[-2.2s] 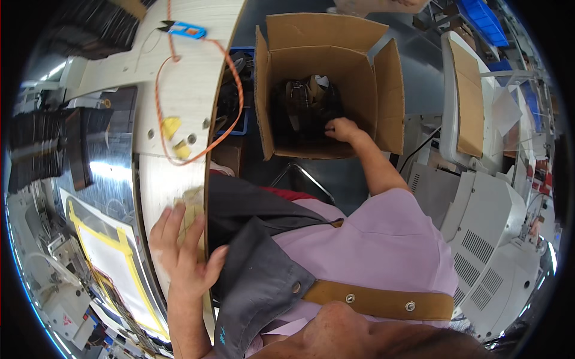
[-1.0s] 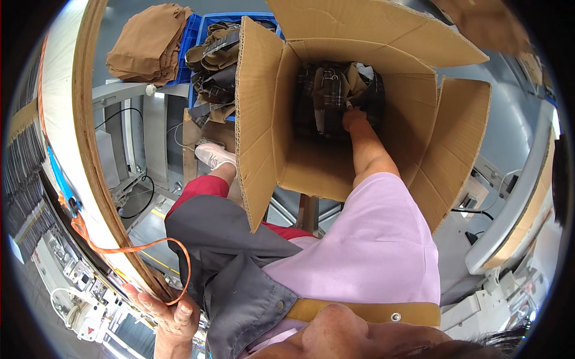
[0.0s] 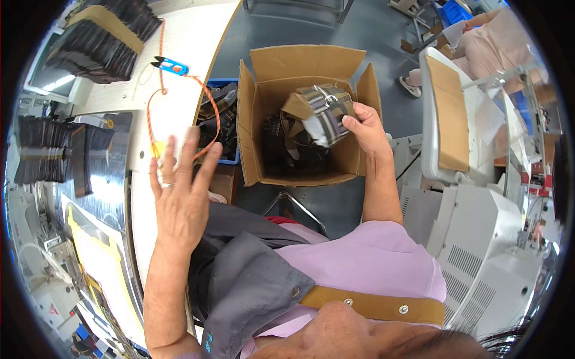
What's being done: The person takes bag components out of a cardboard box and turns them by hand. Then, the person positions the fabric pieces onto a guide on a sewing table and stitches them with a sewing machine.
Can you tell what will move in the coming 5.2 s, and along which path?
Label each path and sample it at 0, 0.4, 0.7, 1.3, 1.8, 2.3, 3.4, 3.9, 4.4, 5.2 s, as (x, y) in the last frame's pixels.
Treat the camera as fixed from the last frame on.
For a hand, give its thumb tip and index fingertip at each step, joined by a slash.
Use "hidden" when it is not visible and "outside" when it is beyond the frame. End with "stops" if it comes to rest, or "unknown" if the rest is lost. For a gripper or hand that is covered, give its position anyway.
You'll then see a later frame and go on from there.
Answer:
plaid zippered fabric loop: (319, 114) (309, 187) (323, 189) (286, 186) (261, 196) (267, 185) (340, 136) (311, 124) (293, 123) (272, 133)
left hand: (195, 186)/(213, 148) (272, 243)/(275, 220) (236, 235)/(232, 231) (269, 226)/(211, 193) (205, 218)/(193, 208) (198, 221)/(181, 210) (197, 204)/(200, 186) (187, 202)/(185, 173) (189, 208)/(180, 170) (175, 222)/(171, 184)
right hand: (343, 116)/(335, 111) (396, 148)/(341, 163) (409, 158)/(353, 161) (317, 119)/(252, 175) (291, 160)/(240, 200) (357, 113)/(315, 146) (351, 98)/(338, 98) (323, 112)/(327, 108) (296, 109)/(299, 105) (306, 159)/(308, 156)

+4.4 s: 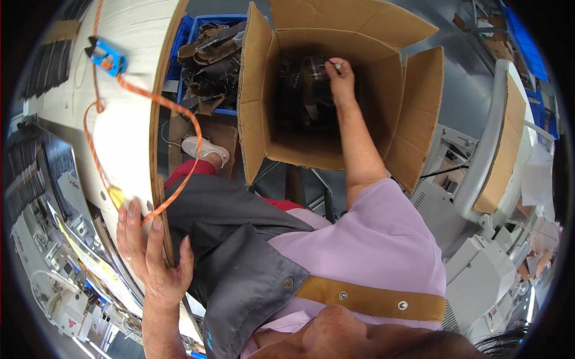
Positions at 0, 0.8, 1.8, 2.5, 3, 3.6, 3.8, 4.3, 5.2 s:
plaid zippered fabric loop: (316, 81) (288, 87) (288, 87) (288, 87) hidden hidden hidden hidden hidden
plaid zippered fabric loop: hidden hidden (336, 87) (343, 88) (266, 323) outside outside (255, 338) outside
left hand: (176, 238)/(153, 216) (163, 253)/(146, 236) (158, 266)/(145, 254) (174, 243)/(159, 223) (218, 242)/(212, 221) (267, 319)/(292, 324) (265, 317)/(288, 320) (252, 280)/(262, 271) (327, 326)/(339, 324)
right hand: (323, 65)/(328, 61) (324, 116)/(327, 111) (343, 109)/(342, 101) (360, 83)/(364, 80) (374, 268)/(418, 251) (385, 355)/(411, 292) (370, 351)/(396, 288) (386, 234)/(401, 191) (483, 214)/(410, 245)

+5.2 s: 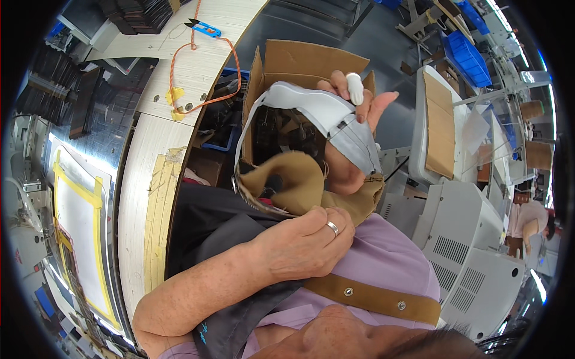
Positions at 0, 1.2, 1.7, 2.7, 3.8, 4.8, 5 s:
plaid zippered fabric loop: (307, 153) (272, 126) (267, 120) (273, 116) (273, 116) hidden hidden
plaid zippered fabric loop: hidden hidden hidden (313, 135) (309, 129) (307, 122) (304, 117)
left hand: (328, 234)/(339, 219) (198, 193)/(202, 174) (198, 194)/(203, 180) (188, 200)/(199, 188) (192, 190)/(201, 185) (190, 195)/(195, 184) (191, 192)/(197, 180)
right hand: (394, 96)/(361, 125) (265, 147)/(269, 148) (273, 130)/(275, 132) (298, 150)/(302, 145) (300, 139)/(305, 136) (341, 107)/(327, 104) (340, 101)/(326, 96)

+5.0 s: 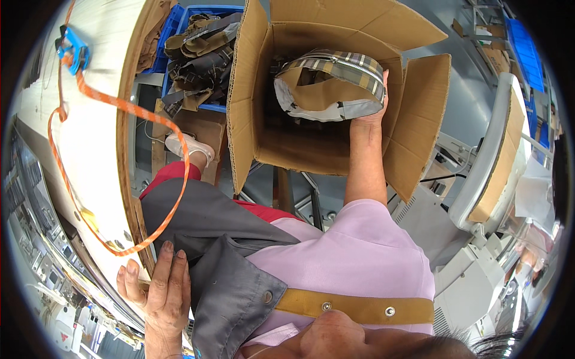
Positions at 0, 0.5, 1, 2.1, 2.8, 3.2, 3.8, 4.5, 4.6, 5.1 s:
plaid zippered fabric loop: hidden hidden hidden (305, 99) (350, 336) (295, 341) (278, 352) (180, 336) (169, 334) (162, 312)
left hand: (176, 265)/(178, 256) (179, 264)/(178, 254) (180, 267)/(180, 260) (178, 263)/(179, 255) (302, 318)/(305, 319) (247, 299)/(218, 315) (199, 336)/(203, 335) outside outside/(122, 358) (105, 318)/(100, 308)
right hand: (386, 74)/(367, 65) (393, 70)/(374, 63) (339, 100)/(342, 94) (321, 104)/(320, 103) outside/(433, 338) outside/(418, 357) outside (190, 295)/(158, 265) (185, 299)/(162, 279) (188, 298)/(186, 286)

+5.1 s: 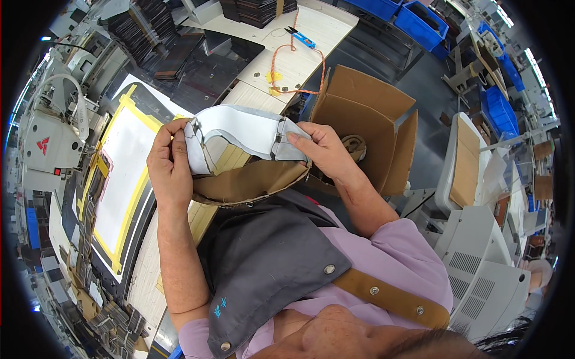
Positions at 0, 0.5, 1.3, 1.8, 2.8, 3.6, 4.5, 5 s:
plaid zippered fabric loop: (247, 154) (347, 134) (325, 154) hidden hidden hidden hidden hidden
plaid zippered fabric loop: hidden hidden hidden hidden (320, 142) (341, 151) (332, 150) (336, 126)
left hand: (179, 131)/(187, 123) (297, 149)/(294, 146) (278, 132)/(285, 112) (262, 144)/(274, 137) (272, 135)/(282, 121) (313, 129)/(329, 91) (288, 128)/(283, 116) (252, 129)/(275, 88)
right hand: (291, 136)/(283, 143) (371, 117)/(370, 108) (324, 168)/(327, 164) (304, 159)/(307, 162) (332, 137)/(327, 135) (359, 102)/(362, 110) (372, 114)/(368, 102) (341, 119)/(344, 112)

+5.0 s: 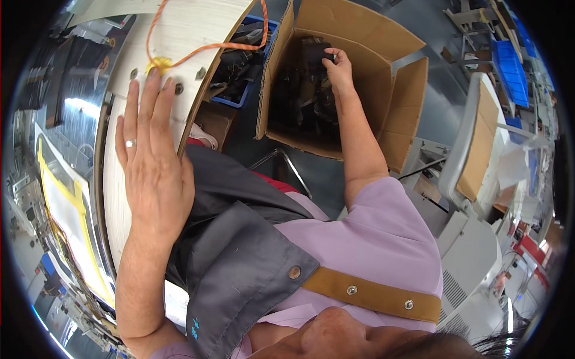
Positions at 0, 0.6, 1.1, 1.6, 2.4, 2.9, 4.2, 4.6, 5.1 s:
plaid zippered fabric loop: (313, 72) (296, 70) (296, 70) (296, 70) (296, 70) (296, 70) hidden hidden hidden
plaid zippered fabric loop: hidden hidden hidden hidden hidden hidden (332, 101) (330, 198) (282, 221)
left hand: (165, 155)/(171, 83) (151, 184)/(152, 109) (147, 192)/(142, 122) (146, 200)/(142, 121) (141, 220)/(122, 168) (135, 182)/(130, 126) (226, 157)/(225, 87) (259, 184)/(254, 127) (170, 197)/(235, 173)
right hand: (321, 60)/(324, 51) (282, 103)/(282, 98) (283, 126)/(286, 126) (277, 124)/(284, 122) (283, 125)/(285, 122) (280, 128)/(281, 129) (411, 90)/(412, 75) (435, 102)/(446, 104) (380, 117)/(374, 106)

